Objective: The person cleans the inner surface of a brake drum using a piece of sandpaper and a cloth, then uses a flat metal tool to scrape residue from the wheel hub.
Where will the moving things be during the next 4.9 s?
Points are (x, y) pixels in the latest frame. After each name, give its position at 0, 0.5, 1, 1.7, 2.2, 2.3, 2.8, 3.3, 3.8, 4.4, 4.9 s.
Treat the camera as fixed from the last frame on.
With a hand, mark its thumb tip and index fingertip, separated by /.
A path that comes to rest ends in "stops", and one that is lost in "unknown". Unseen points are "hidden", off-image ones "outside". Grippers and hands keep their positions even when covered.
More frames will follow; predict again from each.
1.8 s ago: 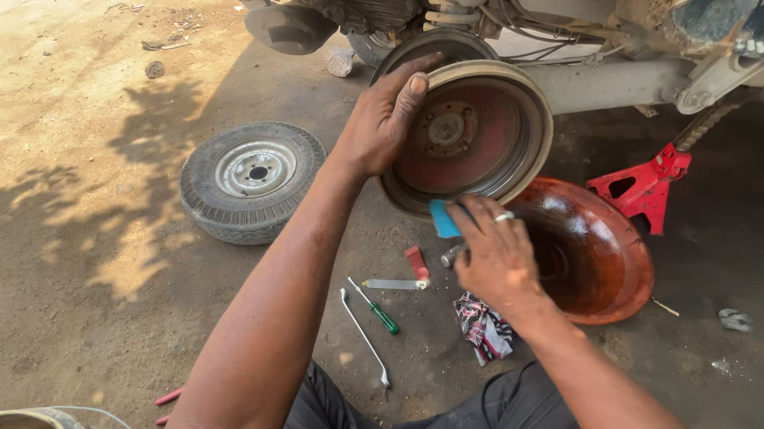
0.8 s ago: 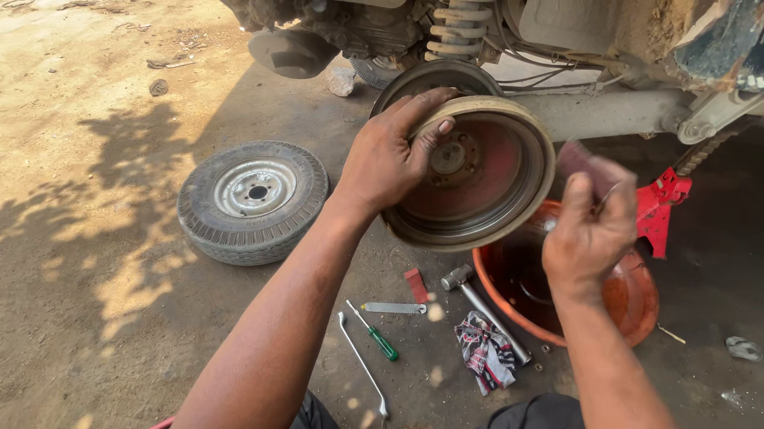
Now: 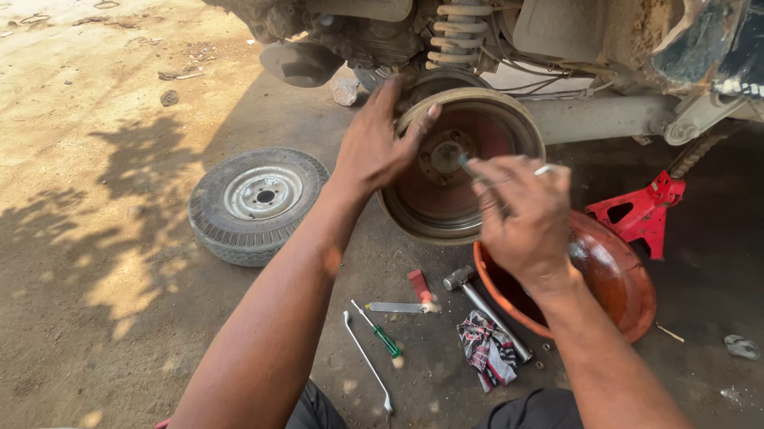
rusty brake drum: (461, 166) (458, 160) (456, 162) (459, 169) (460, 167) (465, 161) (457, 164) (458, 165) (451, 160) (464, 168) (483, 164)
blue-backed sandpaper: (466, 162) (421, 223) (481, 217) (399, 211) (461, 230) (489, 215) (424, 214) (399, 210) (443, 220) (419, 320) (434, 341)
flat metal saw blade: (398, 307) (398, 307) (398, 307) (398, 307) (398, 307) (398, 307) (398, 307) (398, 307) (398, 307) (398, 307) (407, 292)
left hand: (436, 105)/(411, 76) (442, 85)/(431, 93) (435, 99)/(429, 92) (444, 106)/(441, 97) (416, 117)/(417, 104) (417, 116)/(418, 102) (413, 113)/(415, 100) (416, 109)/(416, 94) (419, 118)/(394, 90) (477, 124)/(485, 70) (501, 117)/(505, 74)
right hand: (481, 186)/(476, 165) (425, 253)/(430, 212) (469, 251)/(467, 211) (384, 267)/(406, 213) (465, 259)/(452, 214) (462, 251)/(461, 208) (371, 256)/(408, 203) (388, 269)/(409, 211) (441, 261)/(442, 210) (429, 337)/(413, 320) (405, 314)/(409, 301)

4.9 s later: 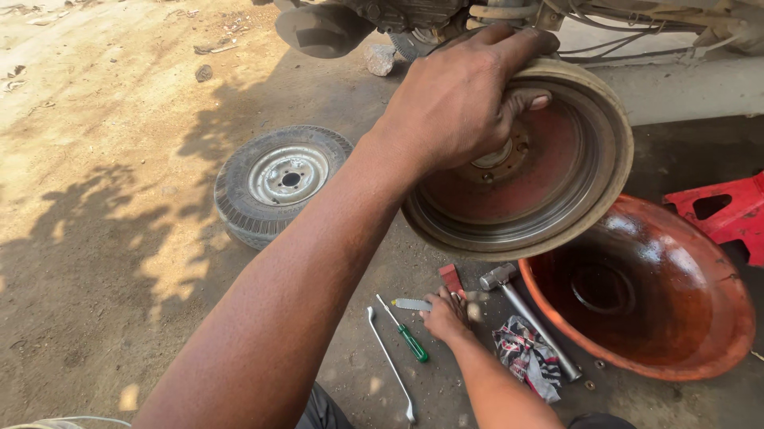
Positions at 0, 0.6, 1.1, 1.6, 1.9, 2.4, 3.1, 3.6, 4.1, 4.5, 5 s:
rusty brake drum: (513, 158) (480, 155) (482, 159) (484, 157) (486, 157) (486, 153) (484, 157) (493, 160) (480, 169) (484, 167) (472, 152)
blue-backed sandpaper: (449, 364) (472, 397) stops
flat metal saw blade: (418, 304) (513, 355) (685, 258) (628, 249) (654, 261) (632, 246) (640, 240) (667, 240) (631, 251) (630, 227) (609, 240)
left hand: (541, 94)/(549, 32) (448, 111)/(441, 58) (504, 107)/(510, 51) (495, 105)/(501, 46) (487, 101)/(486, 44) (462, 113)/(453, 52) (422, 119)/(377, 69) (431, 152)/(406, 111) (465, 118)/(458, 76) (451, 126)/(455, 77) (434, 131)/(432, 87)
right hand: (420, 314)/(425, 299) (529, 348)/(505, 310) (600, 220)/(603, 214) (560, 226)/(558, 225) (561, 224)/(556, 224) (560, 213)/(563, 218) (555, 215)/(555, 218) (571, 216)/(569, 217) (546, 231)/(539, 228) (538, 221)/(537, 222) (522, 233)/(521, 238)

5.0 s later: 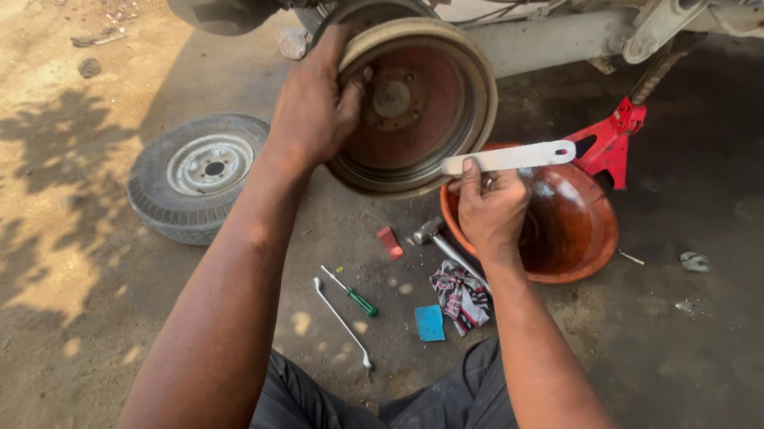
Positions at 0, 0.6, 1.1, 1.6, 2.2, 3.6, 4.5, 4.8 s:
flat metal saw blade: (509, 157) (527, 165) (515, 147) (435, 207) (365, 295) stops
patterned cloth rag: (461, 296) (461, 296) (461, 296) (461, 296) (458, 287) (343, 324) (365, 330) (366, 331)
left hand: (365, 83)/(358, 42) (356, 93)/(337, 60) (339, 132)/(320, 92) (339, 140)/(325, 100) (368, 338)/(363, 331) (322, 317)/(358, 306) (354, 313)/(364, 308) (353, 315)/(363, 308)
right hand: (455, 174)/(455, 179) (488, 164)/(484, 166) (472, 157)/(472, 159) (417, 227)/(410, 225) (466, 279)/(472, 267) (383, 304)/(364, 265) (439, 232)/(420, 168) (431, 222)/(415, 161)

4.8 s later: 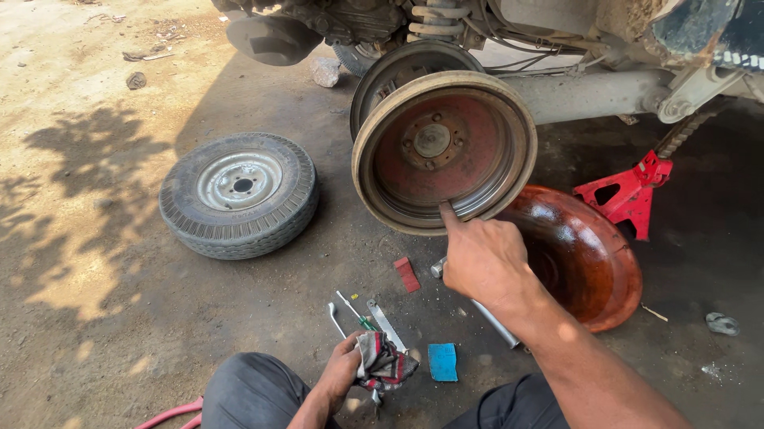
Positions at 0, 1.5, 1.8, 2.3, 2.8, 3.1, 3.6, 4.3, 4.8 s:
rusty brake drum: (444, 151) (472, 154) (459, 149) (454, 147) (466, 155) (446, 149) (455, 146) (453, 156) (445, 159)
blue-backed sandpaper: (443, 362) hidden (477, 207) (479, 204) (493, 212) (443, 217) (475, 210) (384, 204) (447, 222)
patterned cloth rag: (383, 361) (369, 348) stops
left hand: (369, 344)/(378, 337) (456, 104)/(443, 60) (455, 102)/(449, 60) (457, 98)/(461, 61) (447, 112)/(447, 77) (436, 107)/(438, 70) (427, 112)/(430, 70) (423, 120)/(436, 72) (427, 117)/(443, 70)
right hand: (464, 258)/(452, 198) (422, 244)/(425, 205) (473, 235)/(476, 200) (462, 233)/(463, 200) (454, 245)/(464, 205) (445, 250)/(447, 203) (467, 240)/(464, 203) (384, 255)/(397, 206) (456, 248)/(446, 205)

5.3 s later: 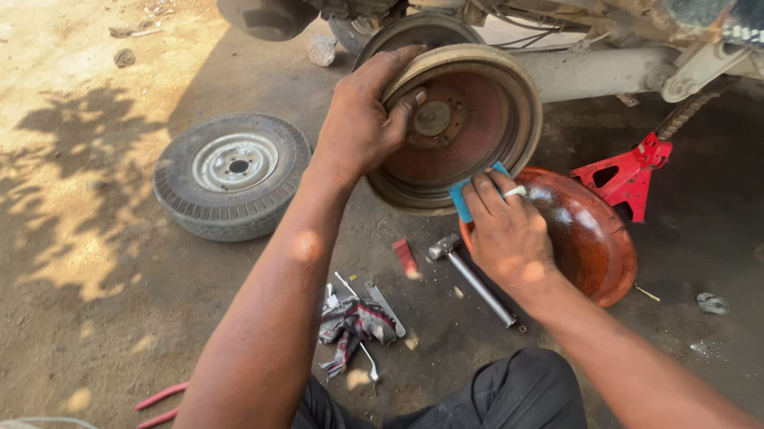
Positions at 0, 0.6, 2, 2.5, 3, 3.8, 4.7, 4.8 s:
rusty brake drum: (451, 129) (457, 135) (455, 134) (453, 137) (470, 132) (459, 128) (458, 122) (451, 132)
blue-backed sandpaper: (474, 192) hidden (467, 202) (425, 200) (398, 181) (396, 183) (395, 182) (413, 200)
left hand: (418, 92)/(419, 43) (395, 125)/(380, 97) (420, 95)/(415, 54) (449, 77)/(440, 33) (461, 87)/(459, 46) (420, 102)/(411, 62) (427, 79)/(400, 48) (423, 92)/(405, 55)
right hand: (473, 228)/(463, 180) (379, 240)/(406, 180) (466, 225)/(459, 186) (429, 233)/(437, 187) (367, 224)/(412, 171) (375, 234)/(406, 179) (383, 238)/(400, 180) (431, 238)/(430, 182)

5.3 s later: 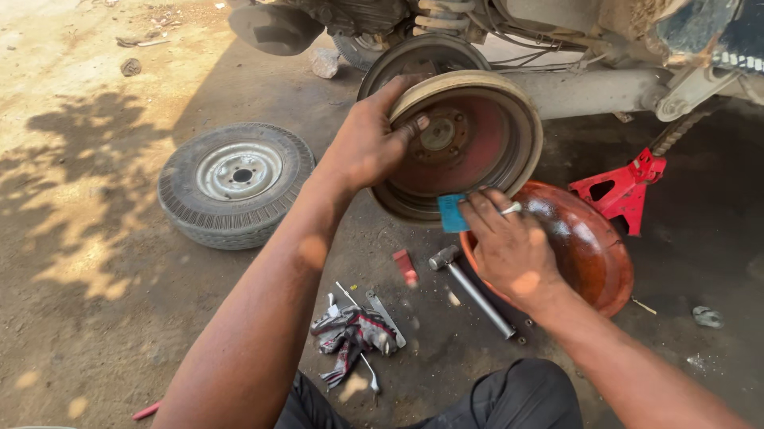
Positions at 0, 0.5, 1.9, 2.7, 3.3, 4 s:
blue-backed sandpaper: (455, 212) (448, 206) (393, 189) (409, 189) (386, 190) (392, 191)
left hand: (426, 120)/(425, 76) (433, 111)/(425, 69) (432, 106)/(414, 67) (400, 142)/(373, 95) (461, 96)/(451, 56) (450, 98)/(452, 66)
right hand: (467, 232)/(465, 197) (445, 238)/(456, 193) (357, 234)/(406, 187) (380, 252)/(424, 195) (378, 256)/(405, 200) (366, 250)/(408, 196)

